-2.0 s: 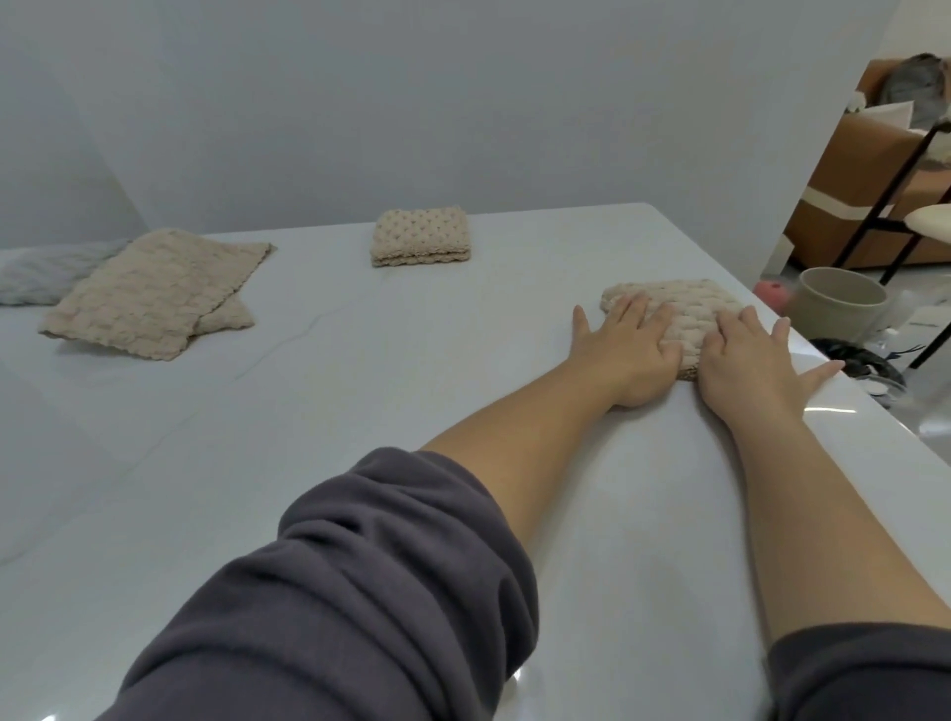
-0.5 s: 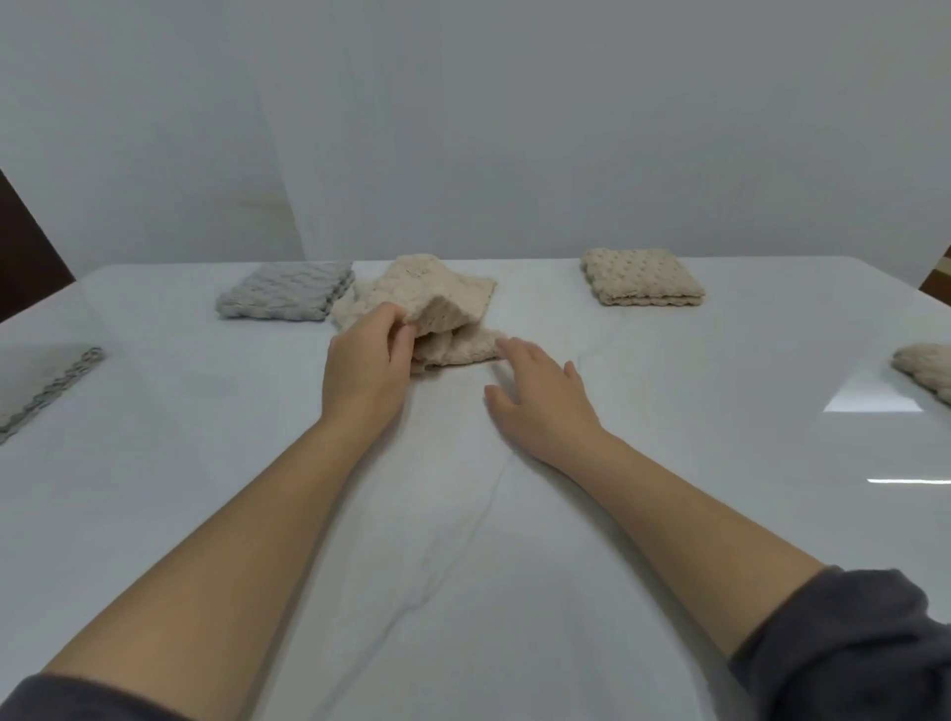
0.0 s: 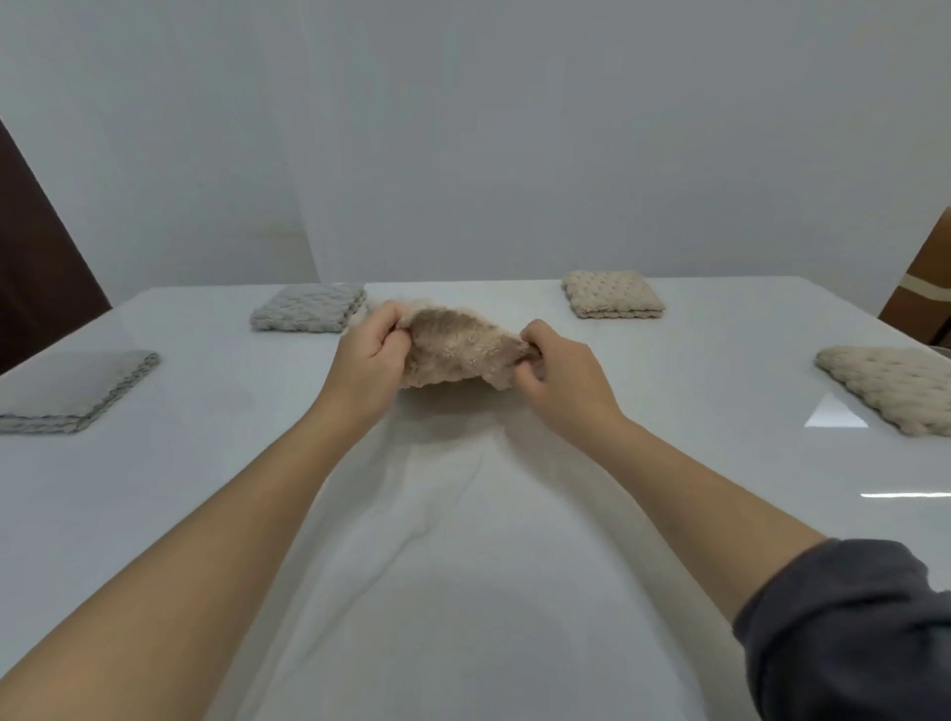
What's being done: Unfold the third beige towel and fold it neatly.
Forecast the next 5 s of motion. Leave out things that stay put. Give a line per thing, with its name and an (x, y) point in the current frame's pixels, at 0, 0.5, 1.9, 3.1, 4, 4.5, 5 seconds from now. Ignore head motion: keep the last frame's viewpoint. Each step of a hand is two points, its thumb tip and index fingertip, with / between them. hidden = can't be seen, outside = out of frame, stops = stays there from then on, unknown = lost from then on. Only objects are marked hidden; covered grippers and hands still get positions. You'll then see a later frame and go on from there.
beige textured towel: (458, 349) (508, 526) (490, 490) (495, 484) stops
left hand: (400, 335)/(408, 348) (414, 472)/(400, 525) (471, 433)/(457, 387) (440, 404)/(420, 371) (440, 415)/(428, 379) stops
right hand: (530, 362)/(524, 362) (548, 493)/(551, 536) (522, 426)/(542, 389) (528, 398)/(548, 370) (527, 402)/(531, 373) (519, 400)/(515, 371) (509, 434)/(509, 397)

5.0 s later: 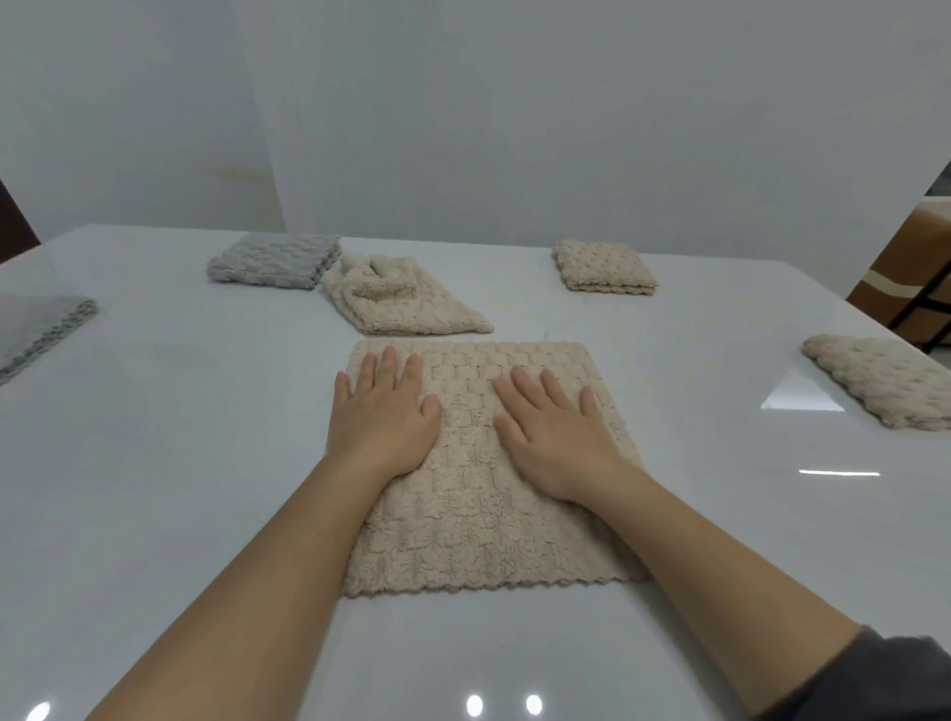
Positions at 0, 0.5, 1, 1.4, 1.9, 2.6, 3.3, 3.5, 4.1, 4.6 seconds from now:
left hand: (426, 389)/(411, 346) (426, 389)/(411, 346) (425, 389)/(410, 346) (426, 383)/(413, 344) (491, 427)/(488, 381) (428, 453)/(408, 398) (404, 455)/(386, 402) (405, 457)/(387, 403) (378, 520)/(370, 476) (340, 531)/(370, 523)
right hand: (500, 411)/(499, 371) (484, 434)/(490, 385) (526, 418)/(531, 372) (518, 413)/(525, 371) (521, 409)/(527, 369) (521, 412)/(527, 370) (545, 466)/(551, 412) (574, 468)/(581, 415) (610, 505)/(604, 450) (634, 515)/(591, 484)

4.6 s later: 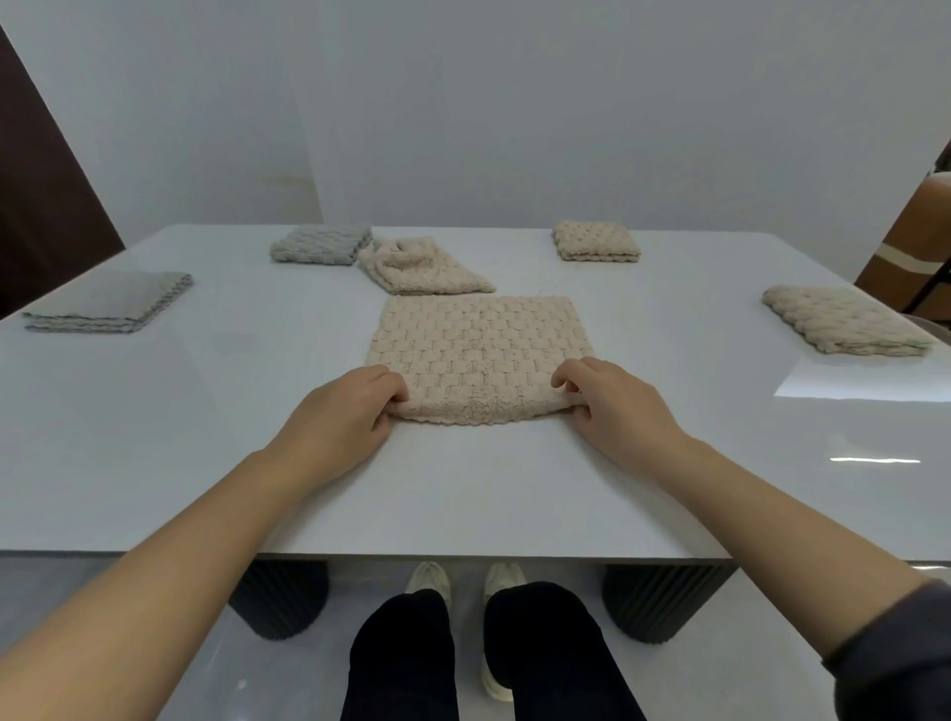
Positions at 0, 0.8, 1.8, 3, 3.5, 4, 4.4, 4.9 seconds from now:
beige textured towel: (480, 360) (483, 371) (484, 347) (483, 332) (481, 334) (484, 334) (482, 335) (489, 342)
left hand: (378, 408)/(398, 405) (371, 369)/(373, 377) (398, 314)/(401, 311) (379, 293)/(380, 279) (379, 287)/(369, 291) (377, 300)/(380, 295) (369, 290)/(378, 296) (373, 269)/(373, 280)
right hand: (590, 402)/(560, 383) (607, 357)/(601, 361) (579, 322)/(577, 306) (594, 288)/(590, 284) (598, 297)/(593, 285) (592, 288)/(586, 286) (598, 287)/(590, 292) (613, 280)/(605, 290)

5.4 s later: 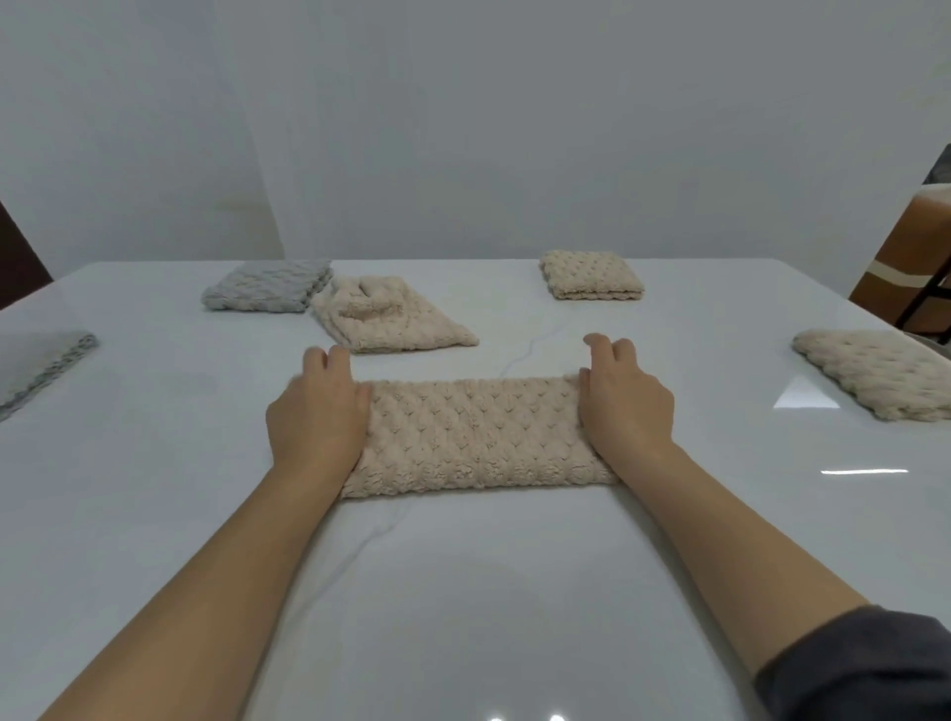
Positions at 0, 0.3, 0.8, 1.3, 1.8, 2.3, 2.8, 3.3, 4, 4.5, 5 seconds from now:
beige textured towel: (474, 434) (471, 434) (472, 436) (474, 438) (476, 436) (455, 438) (457, 438) (462, 437) (464, 436) (460, 436) (454, 438)
left hand: (356, 376)/(335, 365) (457, 412)/(458, 367) (455, 428)/(456, 380) (486, 412)/(482, 366) (463, 422)/(455, 376) (394, 425)/(380, 379) (393, 426)/(379, 380) (390, 420)/(375, 374) (411, 423)/(398, 378) (391, 422)/(378, 381) (322, 379)/(311, 385)
right hand: (595, 372)/(597, 347) (483, 423)/(486, 377) (495, 419)/(495, 375) (511, 420)/(514, 378) (512, 420)/(513, 378) (498, 392)/(504, 347) (486, 415)/(491, 368) (519, 419)/(528, 376) (502, 403)/(517, 358) (504, 421)/(520, 379) (501, 404)/(509, 363)

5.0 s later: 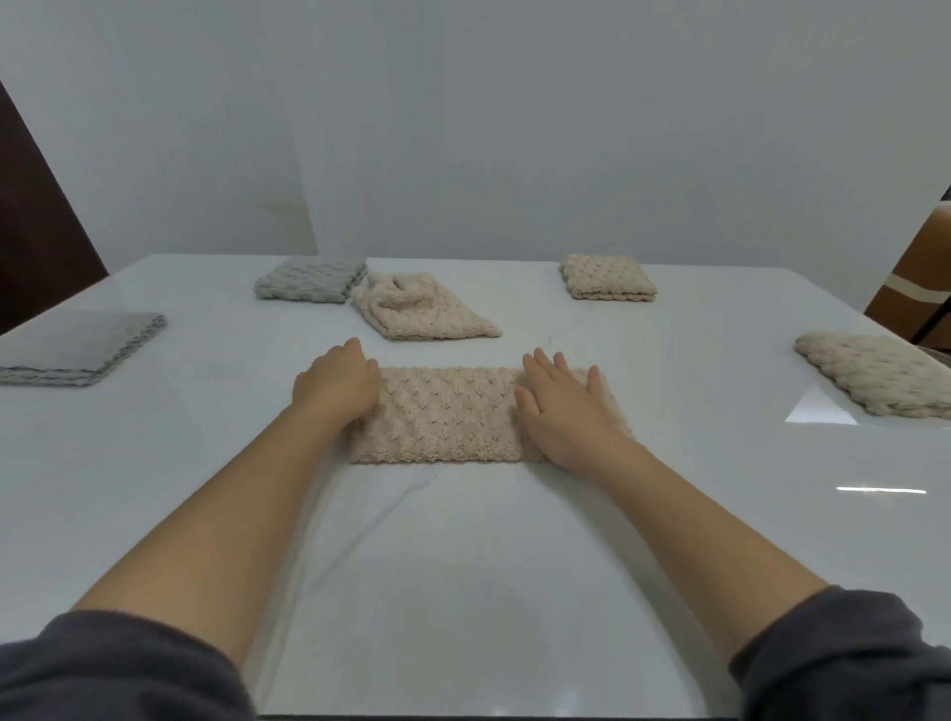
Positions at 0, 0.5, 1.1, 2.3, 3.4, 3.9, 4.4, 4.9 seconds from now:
beige textured towel: (480, 415) (482, 415) (451, 413) (532, 414) (521, 440) (513, 442) (506, 453) (515, 452)
left hand: (366, 358)/(354, 365) (396, 362)/(387, 378) (364, 369)/(359, 383) (515, 396)/(506, 359) (476, 424)/(470, 392) (467, 429)/(442, 403) (454, 419)/(431, 365) (500, 417)/(491, 377)
right hand: (523, 385)/(531, 351) (486, 395)/(498, 362) (449, 400)/(464, 366) (561, 378)/(567, 339) (511, 396)/(521, 368) (510, 399)/(520, 368) (492, 404)/(490, 370) (585, 378)/(576, 353)

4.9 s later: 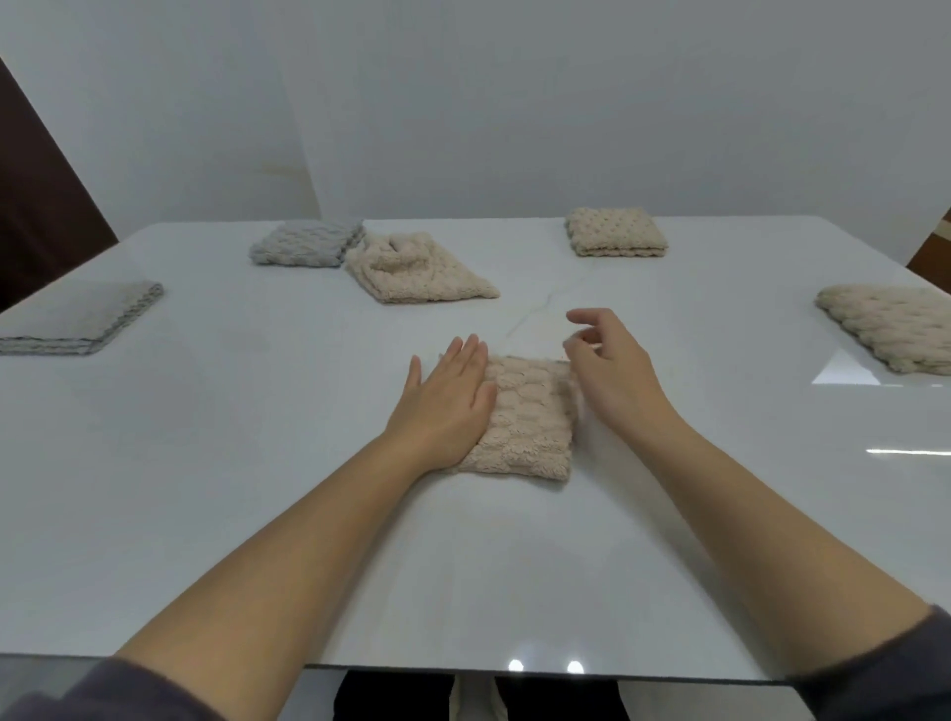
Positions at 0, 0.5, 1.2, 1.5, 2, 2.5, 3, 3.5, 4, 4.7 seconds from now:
left hand: (488, 379)/(481, 338) (487, 378)/(480, 340) (489, 381)/(480, 342) (489, 381)/(480, 341) (491, 383)/(482, 343) (490, 383)/(481, 343) (489, 380)/(478, 336) (482, 404)/(473, 354) (433, 446)/(435, 386) (433, 438)/(428, 433)
right hand: (576, 337)/(568, 311) (542, 405)/(537, 364) (534, 438)/(527, 378) (541, 458)/(536, 390) (526, 423)/(510, 374) (546, 436)/(508, 387) (588, 424)/(578, 402) (502, 395)/(517, 352) (492, 377)/(503, 331) (483, 376)/(501, 340)

